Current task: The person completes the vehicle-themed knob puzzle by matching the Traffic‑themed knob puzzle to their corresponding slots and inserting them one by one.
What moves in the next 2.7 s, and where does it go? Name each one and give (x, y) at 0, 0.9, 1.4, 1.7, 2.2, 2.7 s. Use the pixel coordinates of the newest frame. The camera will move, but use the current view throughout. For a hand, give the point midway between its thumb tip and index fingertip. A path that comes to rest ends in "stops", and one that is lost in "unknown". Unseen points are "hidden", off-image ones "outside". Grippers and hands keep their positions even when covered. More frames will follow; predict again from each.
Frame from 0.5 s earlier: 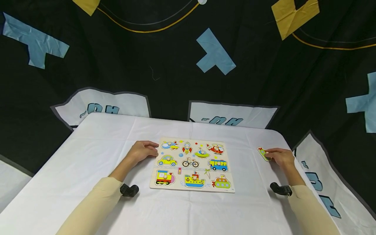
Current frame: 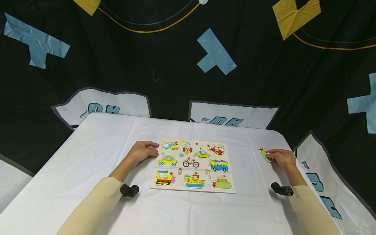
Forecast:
green submarine puzzle piece: (266, 155) (259, 154) (244, 157) (237, 160) (229, 169) (223, 181)
right hand: (262, 153) (255, 151) (240, 154) (232, 157) (225, 166) (219, 177)

